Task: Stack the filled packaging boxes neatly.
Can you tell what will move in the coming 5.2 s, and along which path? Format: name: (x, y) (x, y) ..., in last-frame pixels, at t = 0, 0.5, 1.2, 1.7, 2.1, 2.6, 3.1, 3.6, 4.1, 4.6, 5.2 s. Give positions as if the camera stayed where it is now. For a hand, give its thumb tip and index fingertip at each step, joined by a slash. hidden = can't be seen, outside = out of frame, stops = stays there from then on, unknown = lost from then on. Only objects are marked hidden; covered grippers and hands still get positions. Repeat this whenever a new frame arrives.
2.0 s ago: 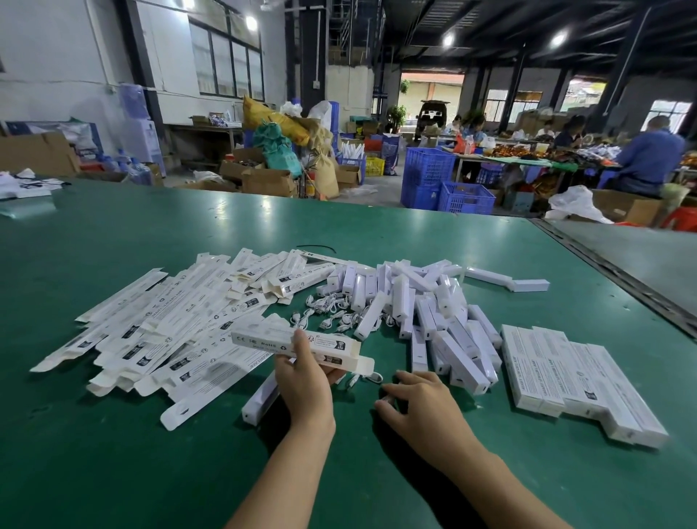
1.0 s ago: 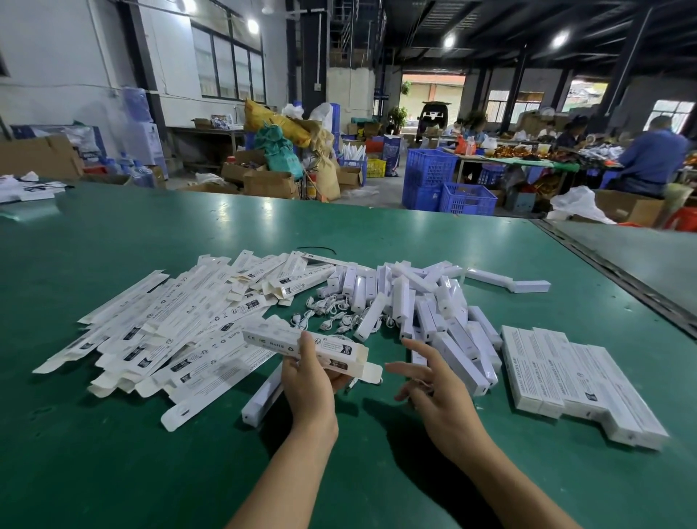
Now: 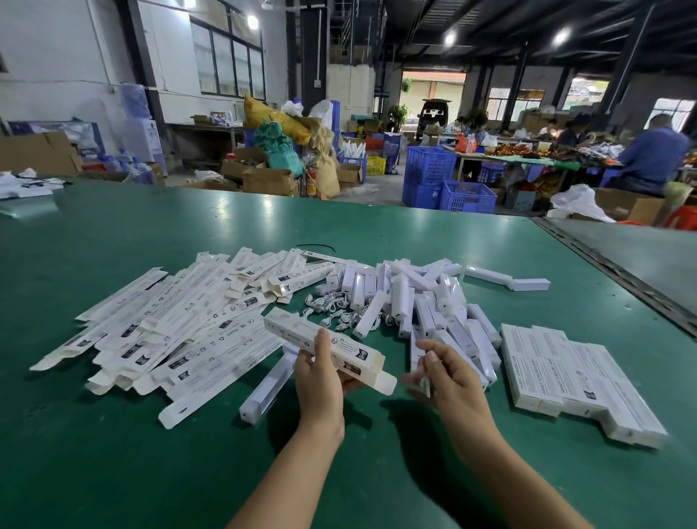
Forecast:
white printed packaging box: (326, 344) (324, 343) (325, 339) (333, 340) (346, 340) (349, 344) (370, 344) (381, 342) (380, 343) (382, 342) (376, 341)
coiled white data cable: (425, 380) (415, 374) (394, 376) (396, 372) hidden hidden hidden hidden hidden hidden hidden
left hand: (320, 330)/(327, 338) (317, 329)/(323, 334) (330, 326)/(333, 324) (336, 329)/(339, 332) (353, 337)/(356, 335) (353, 336)/(360, 340) (384, 348)/(349, 318) (419, 385)/(397, 341) (406, 365)/(386, 344) (399, 356)/(391, 346) (400, 357)/(391, 345)
right hand: (427, 353)/(412, 347) (412, 367)/(405, 346) (400, 370)/(382, 362) (402, 367)/(397, 361) (414, 361)/(414, 365) (403, 374)/(406, 368) (412, 374)/(418, 387) (412, 375)/(422, 378) (400, 409)/(403, 373) (398, 389)/(396, 377) (406, 382)/(401, 371)

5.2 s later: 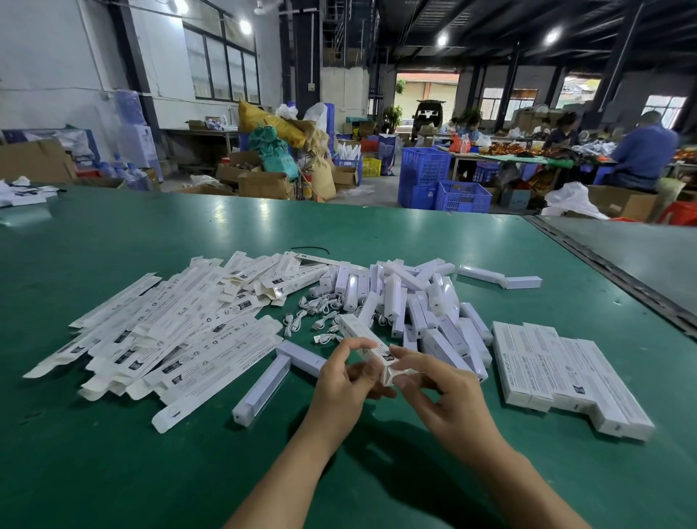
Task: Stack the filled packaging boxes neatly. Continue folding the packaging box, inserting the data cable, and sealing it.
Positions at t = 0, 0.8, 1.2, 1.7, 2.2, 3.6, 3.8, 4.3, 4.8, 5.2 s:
white printed packaging box: (366, 341) (374, 346) (383, 350) (386, 353) (363, 325) (614, 367) stops
white printed packaging box: (218, 382) (218, 382) (218, 382) (218, 382) (218, 382) (218, 382) (218, 382) (218, 382) (266, 345) (353, 326)
white LED light bar: (262, 388) (262, 388) (262, 388) (262, 388) (262, 388) (262, 388) (262, 388) (262, 388) (262, 388) (318, 406)
left hand: (388, 356)/(381, 345) (389, 364)/(389, 356) (397, 368)/(396, 358) (396, 366)/(395, 360) (384, 370)/(386, 349) (353, 363)/(360, 360) (324, 363)/(311, 339) (267, 337)/(265, 304) (260, 349)/(252, 330) (332, 280)/(329, 280)
right hand: (396, 381)/(391, 370) (395, 383)/(392, 373) (394, 385)/(395, 382) (399, 386)/(395, 377) (392, 371)/(380, 389) (537, 351)/(533, 359) (517, 351)/(514, 356) (433, 358)/(440, 376) (421, 366)/(434, 387) (400, 381)/(409, 394)

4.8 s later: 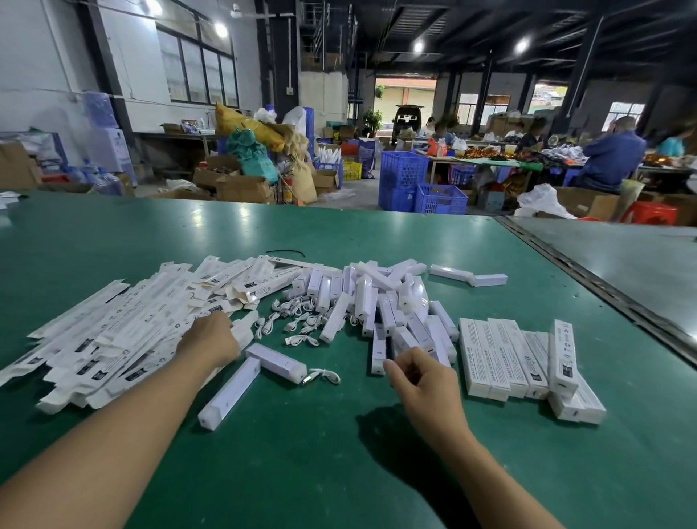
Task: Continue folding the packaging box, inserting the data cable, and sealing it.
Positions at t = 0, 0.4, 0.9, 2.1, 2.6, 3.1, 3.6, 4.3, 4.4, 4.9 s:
white printed packaging box: (223, 347) (290, 321) (381, 369) (374, 321) (353, 322) (344, 316) (342, 324) stops
white LED light bar: (231, 393) (282, 405) (285, 389) stops
left hand: (230, 353)/(221, 335) (298, 281)/(296, 282) (347, 318)/(328, 320) (397, 376)/(377, 321) (381, 372)/(372, 324) (377, 369)/(369, 347) (365, 347)/(366, 332) (362, 357)/(373, 338) stops
right hand: (385, 362)/(397, 382) (365, 378)/(373, 390) (352, 384)/(348, 377) (390, 356)/(369, 329) (401, 364)/(376, 334) (378, 366)/(373, 345) (386, 393)/(364, 365) (382, 361)/(380, 346) (384, 359)/(381, 354) (385, 363)/(378, 352)

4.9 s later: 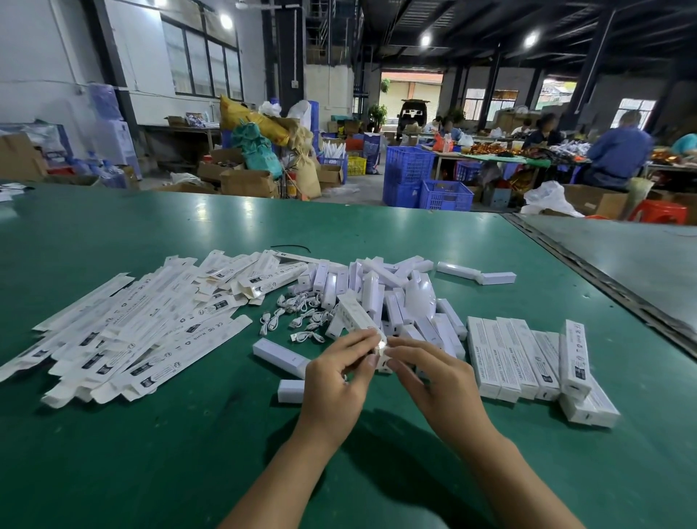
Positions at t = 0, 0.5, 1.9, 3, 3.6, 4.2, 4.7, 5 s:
white printed packaging box: (363, 326) (367, 320) (289, 321) (274, 320) (287, 317) (316, 326) (330, 337) (341, 344)
white LED light bar: (293, 392) (293, 392) (293, 392) (373, 345) (377, 346) (382, 350) hidden hidden
left hand: (370, 355)/(381, 332) (384, 359)/(391, 337) (292, 314)/(291, 318) (282, 314)/(281, 319) (297, 312)/(292, 320) (333, 327)/(322, 325) (348, 339)/(338, 332) (362, 348)/(354, 340)
right hand: (394, 362)/(387, 350) (393, 365)/(392, 360) (345, 394)/(347, 363) (410, 353)/(398, 346) (414, 355)/(400, 346) (397, 350)/(394, 344) (389, 358)/(387, 356) (393, 345)/(389, 345)

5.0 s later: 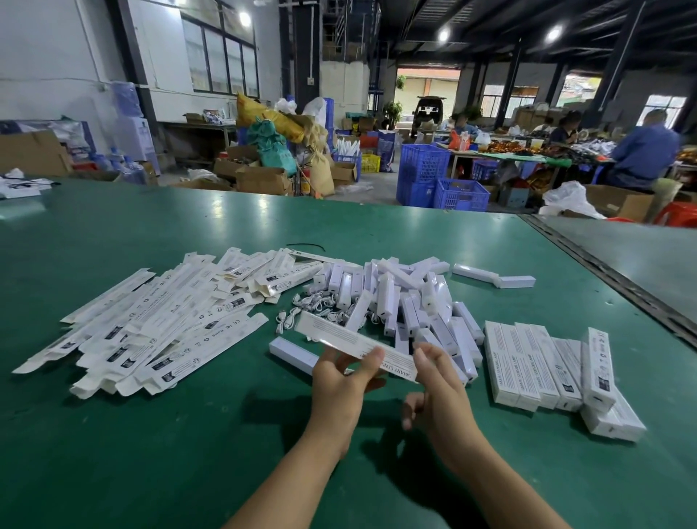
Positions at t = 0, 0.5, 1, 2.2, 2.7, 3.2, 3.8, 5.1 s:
white printed packaging box: (357, 346) (274, 327) (282, 327) (291, 327) (331, 329) (338, 331) (339, 331) (374, 335)
coiled white data cable: (337, 373) (332, 372) (365, 409) (373, 395) (400, 359) (403, 363) hidden hidden
left hand: (378, 351)/(370, 342) (278, 315)/(277, 321) (286, 317)/(283, 318) (298, 316)/(295, 317) (349, 330)/(344, 325) (360, 334)/(351, 326) (357, 330)/(351, 327) (404, 363)/(394, 322)
right hand: (411, 349)/(406, 348) (341, 406)/(336, 363) (385, 399)/(366, 397) (363, 400)/(364, 388) (391, 367)/(399, 350) (406, 361)/(407, 352) (405, 361)/(410, 352) (406, 363)/(398, 372)

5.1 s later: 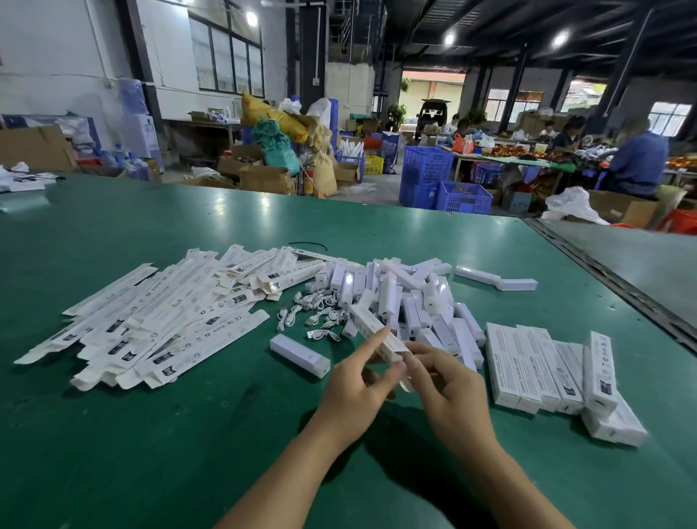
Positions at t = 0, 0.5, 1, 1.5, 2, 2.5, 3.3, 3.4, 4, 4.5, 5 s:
white printed packaging box: (377, 334) (390, 349) (383, 346) (382, 345) (384, 346) (387, 340) (393, 314) (436, 303) (541, 343) (541, 349) (541, 349)
left hand: (406, 362)/(397, 320) (395, 363)/(402, 333) (391, 345)/(402, 336) (391, 352)/(405, 343) (388, 359)/(406, 353) (388, 358)/(404, 352) (383, 360)/(401, 326) (384, 357)/(387, 316) (358, 341)/(357, 325) (353, 338)/(356, 334) (261, 303)/(256, 278)
right hand: (408, 362)/(400, 371) (399, 374)/(405, 376) (390, 375)/(394, 360) (396, 371)/(396, 363) (393, 372)/(394, 363) (397, 368)/(404, 347) (410, 351)/(390, 365) (445, 340)/(435, 354) (515, 345)/(552, 362) (505, 355)/(525, 360) (460, 350)/(512, 332)

